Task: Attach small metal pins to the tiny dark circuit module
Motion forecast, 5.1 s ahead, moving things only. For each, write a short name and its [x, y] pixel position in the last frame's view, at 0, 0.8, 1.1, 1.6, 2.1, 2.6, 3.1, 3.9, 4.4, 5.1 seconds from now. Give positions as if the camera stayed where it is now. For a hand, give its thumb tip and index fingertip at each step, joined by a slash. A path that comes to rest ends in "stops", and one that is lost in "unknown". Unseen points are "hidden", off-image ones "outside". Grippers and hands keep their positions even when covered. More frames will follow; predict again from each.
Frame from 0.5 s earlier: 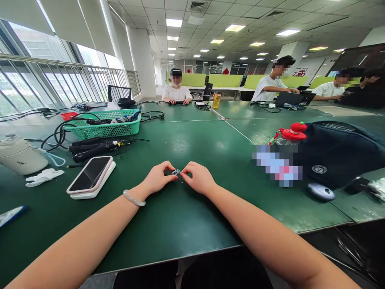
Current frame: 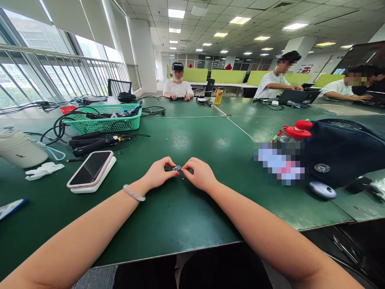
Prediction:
left hand: [179, 174]/[173, 169] [180, 172]/[173, 169] [180, 172]/[173, 169] [180, 173]/[174, 169] [179, 169]/[177, 167] [181, 173]/[178, 168] [181, 174]/[178, 168] [182, 179]/[177, 172] [181, 175]/[177, 169] [180, 172]/[183, 169]
right hand: [183, 170]/[184, 172] [183, 170]/[185, 173] [184, 170]/[185, 174] [181, 171]/[184, 172] [185, 177]/[187, 176] [186, 174]/[186, 176] [189, 176]/[188, 175] [183, 170]/[183, 172] [183, 169]/[181, 165] [175, 176]/[180, 174]

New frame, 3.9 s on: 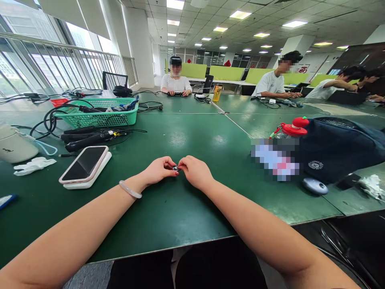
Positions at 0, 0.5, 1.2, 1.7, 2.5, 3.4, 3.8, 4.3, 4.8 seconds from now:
tiny dark circuit module: [176, 169] [175, 166] [174, 166] [154, 161] [128, 154] hidden hidden hidden hidden
tiny dark circuit module: hidden hidden hidden hidden hidden hidden hidden [172, 171] [167, 160]
left hand: [179, 175]/[174, 168] [178, 171]/[174, 165] [177, 168]/[181, 165] [144, 151]/[146, 148] [129, 155]/[129, 154] unknown
right hand: [181, 166]/[180, 168] [181, 165]/[178, 161] [172, 172]/[177, 170] [187, 162]/[186, 163] [189, 160]/[187, 163] [187, 165]/[185, 167] [185, 172]/[184, 169] [192, 162]/[187, 159] [187, 168]/[181, 163]

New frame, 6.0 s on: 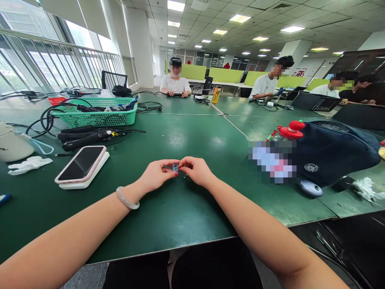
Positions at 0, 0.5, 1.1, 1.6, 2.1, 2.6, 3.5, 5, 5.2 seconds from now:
tiny dark circuit module: [175, 168] [175, 168] [175, 169] [174, 168] [166, 161] [168, 163] [171, 167] stops
left hand: [178, 174]/[179, 163] [177, 173]/[181, 163] [178, 174]/[181, 163] [176, 173]/[180, 163] [171, 165]/[172, 157] [173, 168]/[173, 161] [173, 171]/[173, 165] stops
right hand: [181, 169]/[179, 168] [180, 169]/[180, 166] [180, 169]/[180, 165] [178, 170]/[178, 164] [175, 177]/[173, 173] [177, 174]/[177, 174] [178, 174]/[179, 175] [176, 168]/[182, 176] [172, 180]/[178, 180]

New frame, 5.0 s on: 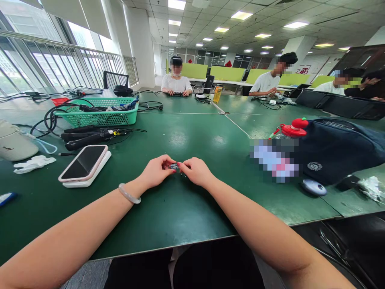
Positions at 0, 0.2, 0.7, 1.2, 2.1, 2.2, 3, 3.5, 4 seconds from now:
right hand: [177, 167]/[183, 175] [174, 179]/[179, 179] [178, 171]/[178, 173] [178, 171]/[178, 172] [183, 170]/[183, 172] [183, 167]/[183, 169] [179, 166]/[178, 167] [189, 174]/[188, 171] [189, 171]/[190, 173]

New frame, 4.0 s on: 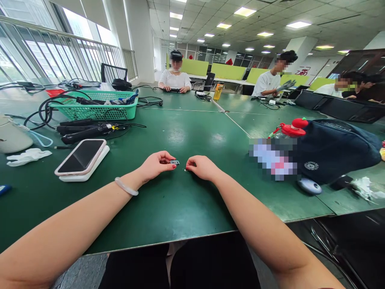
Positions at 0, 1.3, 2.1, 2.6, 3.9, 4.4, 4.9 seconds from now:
left hand: [177, 167]/[174, 161] [177, 170]/[176, 164] [177, 171]/[174, 166] [176, 164]/[178, 159] [125, 152]/[123, 151] unknown
right hand: [188, 168]/[188, 170] [191, 166]/[192, 168] [180, 164]/[177, 165] [176, 166]/[178, 166] [186, 160]/[184, 162] stops

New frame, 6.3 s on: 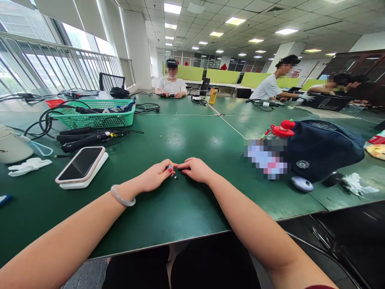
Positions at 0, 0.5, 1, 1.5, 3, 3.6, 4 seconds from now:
small metal pin: hidden [180, 175] [176, 168] hidden hidden hidden hidden
left hand: [175, 169]/[174, 172] [171, 165]/[174, 164] [175, 168]/[176, 161] [174, 169]/[176, 161] [170, 168]/[172, 163] [173, 173]/[171, 167] [171, 170]/[170, 166]
right hand: [183, 171]/[177, 169] [184, 175]/[183, 175] [179, 170]/[177, 169] [179, 168]/[180, 162] [178, 168]/[177, 169] [173, 167]/[172, 168] [174, 166]/[174, 165]

